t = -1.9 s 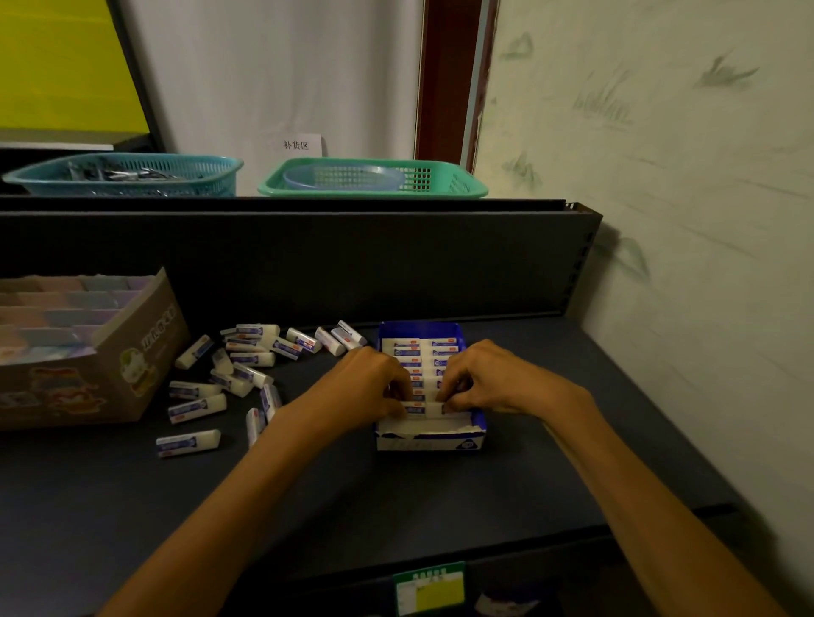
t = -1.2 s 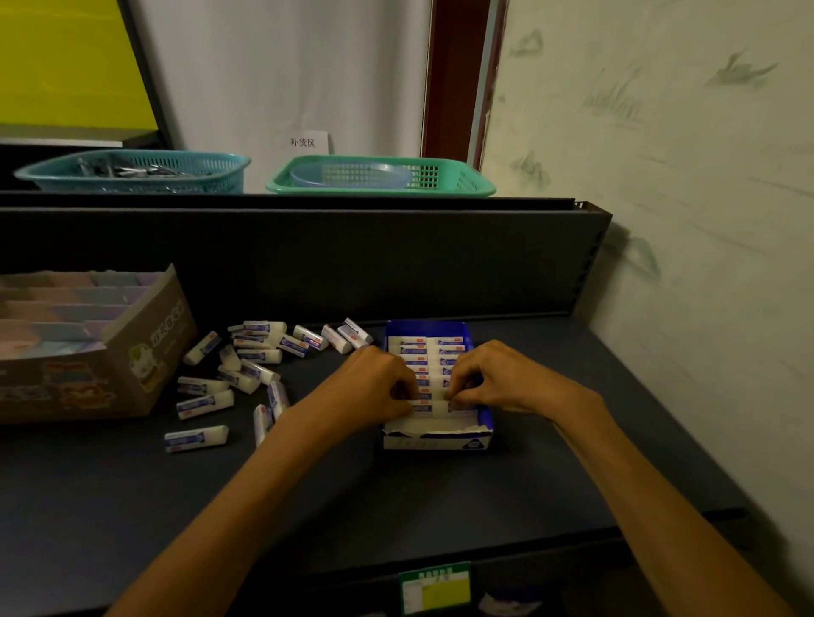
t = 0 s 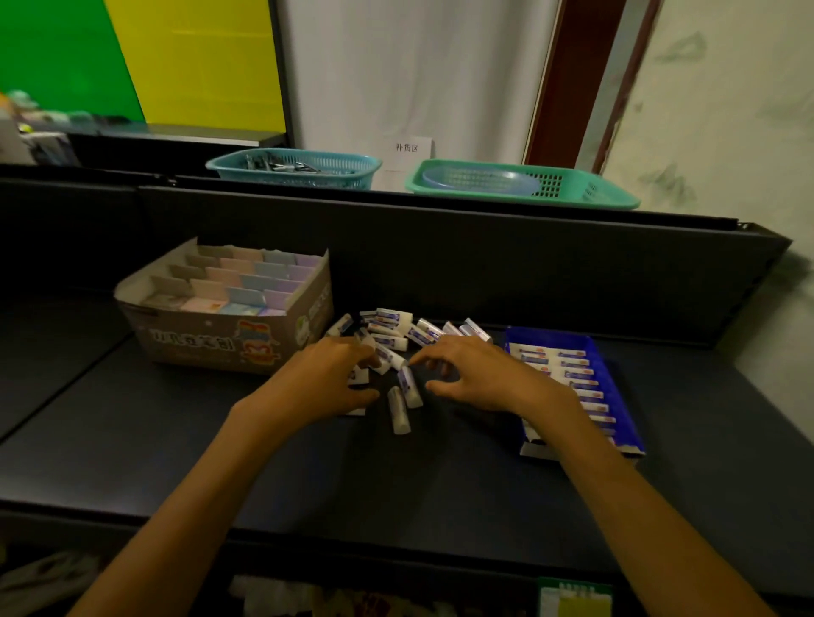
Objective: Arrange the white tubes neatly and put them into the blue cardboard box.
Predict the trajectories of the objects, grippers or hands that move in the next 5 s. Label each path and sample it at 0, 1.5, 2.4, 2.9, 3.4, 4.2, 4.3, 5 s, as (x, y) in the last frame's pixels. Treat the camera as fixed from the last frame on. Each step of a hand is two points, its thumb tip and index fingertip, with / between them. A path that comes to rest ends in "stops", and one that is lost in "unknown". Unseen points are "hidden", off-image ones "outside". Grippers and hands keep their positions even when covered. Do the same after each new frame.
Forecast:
white tube with blue label: (398, 410) (460, 381) (541, 382) (549, 397) (553, 425) (551, 434) stops
white tube with blue label: (410, 387) (520, 375) (614, 387) (603, 394) (595, 430) (591, 438) (591, 437) (600, 440)
left hand: (380, 390)/(387, 357) (466, 400)/(473, 356) (544, 392)/(555, 364) (557, 403)/(566, 377) (559, 428)/(568, 410) (552, 427)/(559, 410) (551, 428)/(560, 413) (427, 389)/(431, 358)
right hand: (425, 382)/(405, 357) (521, 389)/(512, 354) (608, 398)/(614, 372) (607, 405)/(597, 381) (604, 433)/(586, 413) (593, 434)/(579, 421) (591, 433)/(577, 421) (493, 378)/(484, 358)

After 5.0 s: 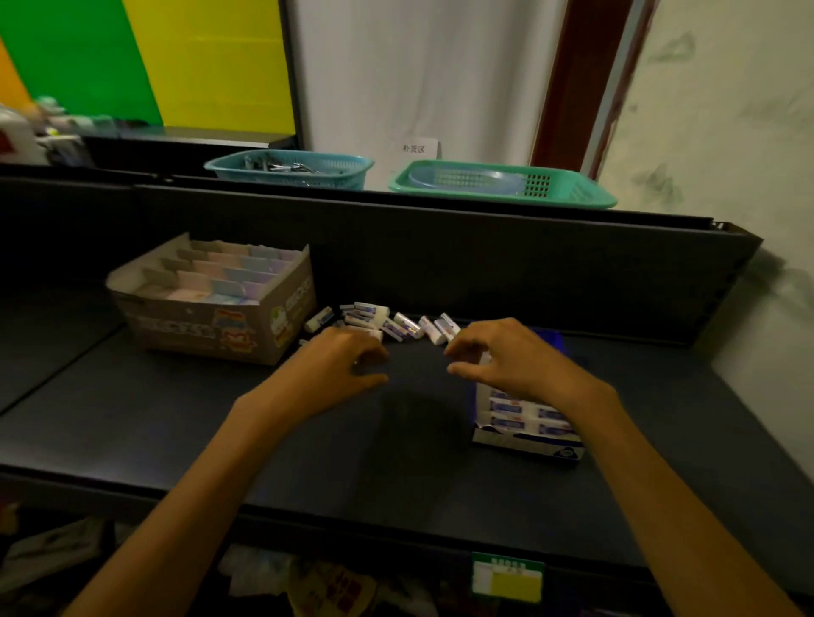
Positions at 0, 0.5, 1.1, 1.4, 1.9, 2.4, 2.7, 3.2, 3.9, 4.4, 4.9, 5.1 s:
white tube with blue label: (309, 391) (307, 390) (321, 379) (335, 368) (396, 346) (453, 358) (480, 361) (500, 372) (505, 387) (507, 420) stops
white tube with blue label: (365, 348) (365, 348) (380, 358) (393, 360) (467, 347) (515, 349) (545, 366) (562, 378) (551, 411) (542, 429) stops
left hand: (386, 376)/(393, 347) (313, 395)/(324, 374) (328, 384)/(340, 363) (344, 378)/(352, 353) (402, 359)/(410, 341) (454, 367)/(473, 337) (481, 370)/(504, 347) (502, 378)/(523, 362) (505, 383)/(520, 366) (506, 408)/(519, 397) (505, 417)/(521, 410) (503, 418)/(519, 411)
right hand: (449, 367)/(443, 349) (360, 367)/(349, 329) (381, 363)/(379, 347) (392, 363)/(387, 335) (464, 357)/(454, 330) (513, 367)/(512, 339) (540, 377)/(537, 354) (566, 384)/(557, 366) (561, 423)/(544, 397) (555, 425)/(534, 412) stops

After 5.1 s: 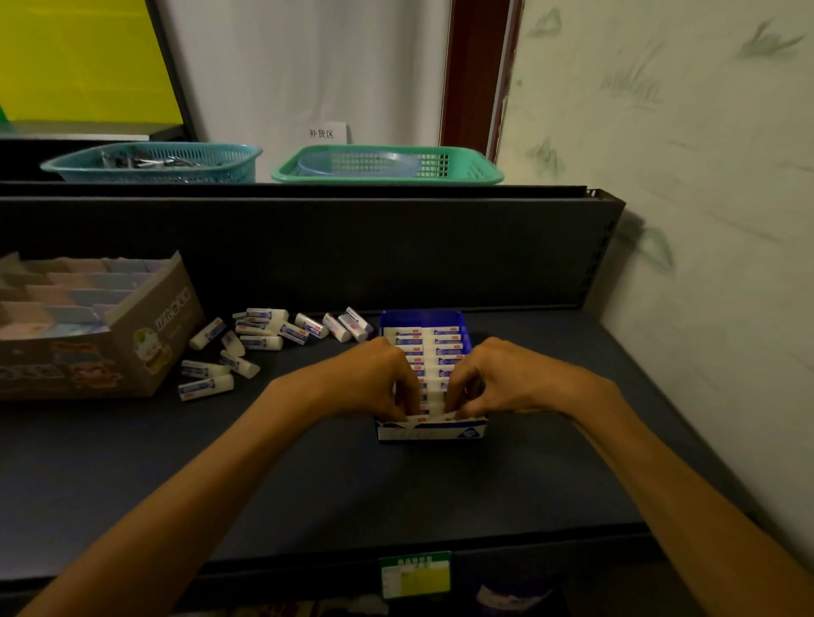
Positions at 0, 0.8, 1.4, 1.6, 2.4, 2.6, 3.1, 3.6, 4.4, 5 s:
white tube with blue label: (336, 327) (336, 327) (336, 327) (336, 327) (336, 329) (340, 334) (340, 327) (361, 312) (404, 296) (401, 301)
white tube with blue label: (360, 319) (360, 319) (360, 319) (360, 319) (358, 320) (361, 323) (370, 293) (418, 289) (444, 298) (448, 296)
left hand: (407, 410)/(424, 400) (406, 411)/(421, 403) (409, 411)/(422, 404) (396, 376)/(405, 360) (329, 330)/(340, 312) (331, 331)/(343, 312) (335, 328)/(345, 312) (359, 316)/(366, 295) (405, 300)/(412, 283) (402, 309)/(416, 293)
right hand: (457, 409)/(439, 400) (456, 409)/(438, 404) (448, 413)/(431, 408) (426, 381)/(415, 374) (343, 335)/(346, 318) (349, 335)/(351, 319) (373, 288)/(365, 278) (424, 282)/(419, 271) (440, 286)/(430, 270) (441, 303)/(434, 281)

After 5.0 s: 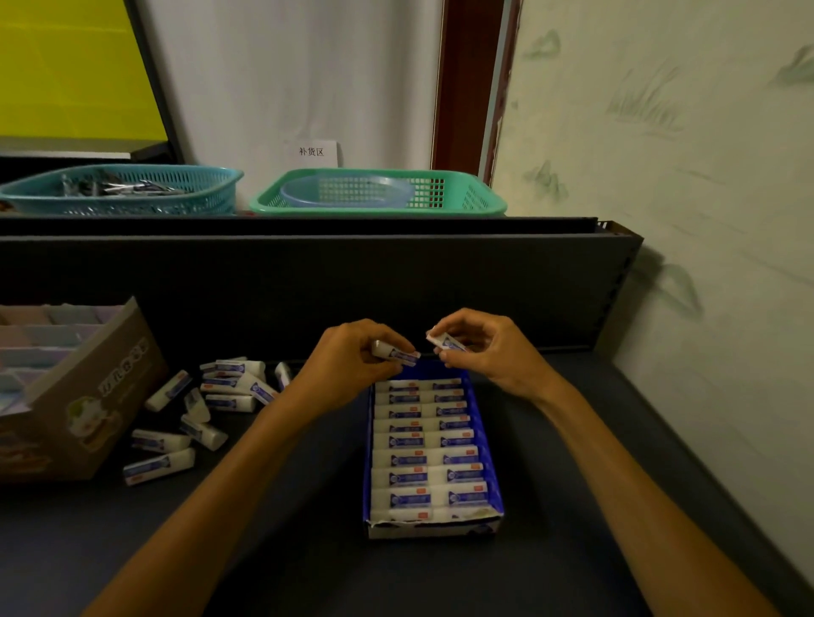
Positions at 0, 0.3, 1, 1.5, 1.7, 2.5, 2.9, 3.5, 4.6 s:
white tube with blue label: (396, 354) (399, 362) (399, 381) (398, 384) (398, 383) hidden hidden (405, 381) (405, 381)
white tube with blue label: (449, 345) (451, 357) (443, 380) (442, 382) (442, 383) hidden hidden hidden hidden
white tube with blue label: (263, 392) (263, 392) (263, 392) (263, 392) (263, 392) (256, 390) (263, 395) (280, 373) (386, 367)
white tube with blue label: hidden hidden hidden hidden hidden (338, 371) (342, 369) (344, 347) (448, 355)
left hand: (397, 364)/(413, 346) (402, 369)/(409, 343) (405, 379)/(411, 354) (404, 380)/(411, 359) (404, 379)/(413, 359) (273, 394)/(281, 354) (264, 395)/(289, 371) (287, 375)/(296, 345) (393, 371)/(401, 342)
right hand: (442, 357)/(434, 331) (445, 368)/(434, 341) (438, 386)/(424, 367) (438, 382)/(429, 365) (436, 385)/(429, 368) (346, 379)/(336, 346) (346, 373)/(345, 337) (358, 351)/(351, 335) (443, 356)/(427, 339)

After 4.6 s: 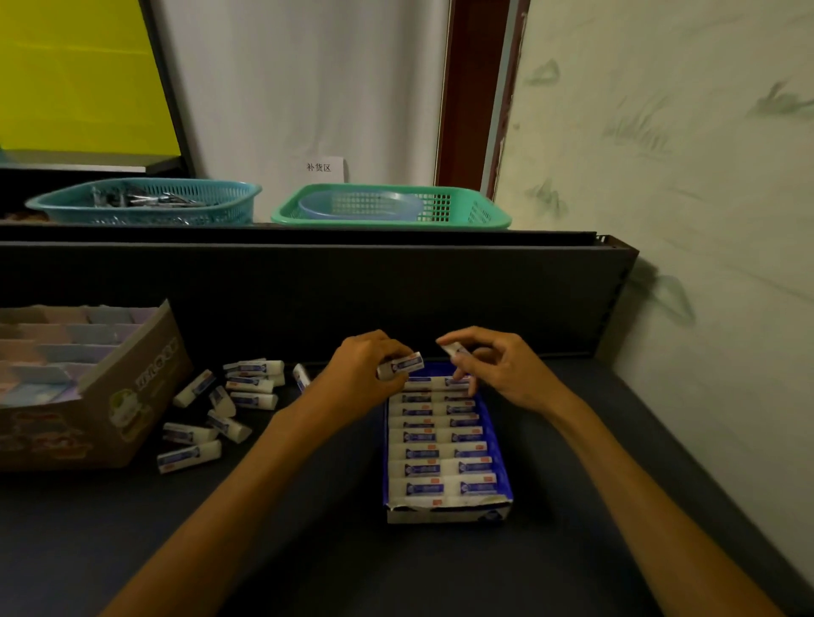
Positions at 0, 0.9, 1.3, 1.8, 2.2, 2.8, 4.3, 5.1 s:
white tube with blue label: (401, 366) (410, 390) stops
white tube with blue label: (459, 355) (454, 389) stops
white tube with blue label: (229, 426) (229, 426) (229, 426) (229, 426) (228, 426) (227, 425) (345, 381) (409, 393)
white tube with blue label: (303, 378) (303, 378) (303, 378) (303, 378) (303, 378) (301, 382) (416, 373) (463, 392)
left hand: (407, 371)/(414, 344) (414, 394)/(426, 373) (415, 394)/(425, 378) (408, 394)/(413, 369) (299, 394)/(304, 362) (221, 444)/(233, 397) (349, 388)/(358, 362) (416, 400)/(422, 375)
right hand: (454, 357)/(439, 341) (444, 399)/(432, 378) (451, 399)/(441, 384) (444, 391)/(437, 373) (358, 380)/(349, 352) (296, 412)/(285, 376) (426, 383)/(423, 362) (468, 400)/(462, 383)

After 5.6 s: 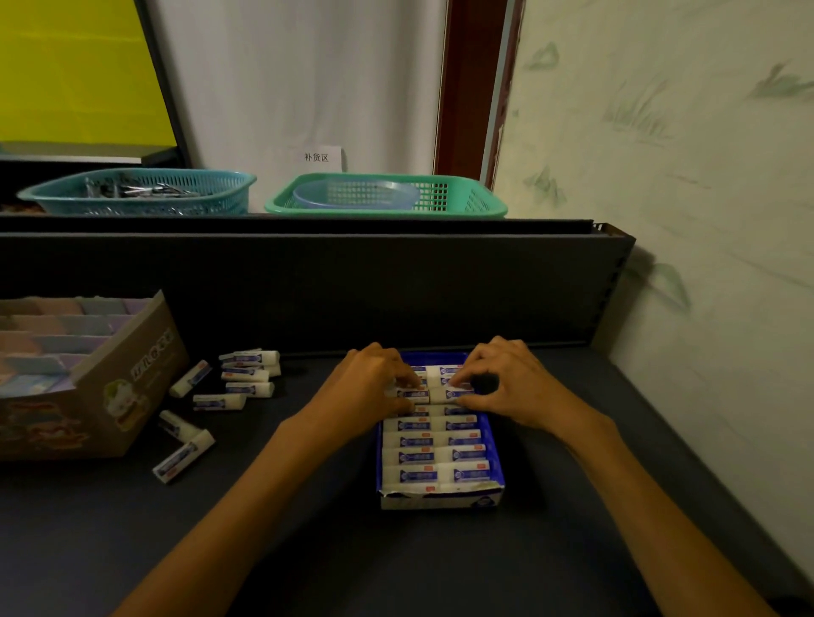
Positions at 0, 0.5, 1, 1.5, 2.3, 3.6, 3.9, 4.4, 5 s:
white tube with blue label: (219, 402) (219, 402) (219, 402) (219, 402) (217, 406) (332, 370) (365, 362) (402, 372) (408, 396)
white tube with blue label: (249, 389) (249, 389) (249, 389) (249, 389) (261, 396) (405, 358) (433, 352) (456, 358) (455, 394)
left hand: (415, 399)/(423, 371) (417, 393)/(424, 376) (376, 384)/(383, 357) (180, 425)/(200, 393) (195, 434)/(209, 415) (330, 376)/(339, 348) (364, 370)/(372, 343) (404, 377)/(411, 353) (416, 402)/(421, 381)
right hand: (456, 398)/(447, 374) (452, 397)/(443, 379) (410, 386)/(403, 362) (267, 401)/(255, 369) (255, 400)/(248, 380) (397, 345)/(396, 332) (422, 358)/(412, 340) (449, 371)/(441, 346) (453, 404)/(441, 380)

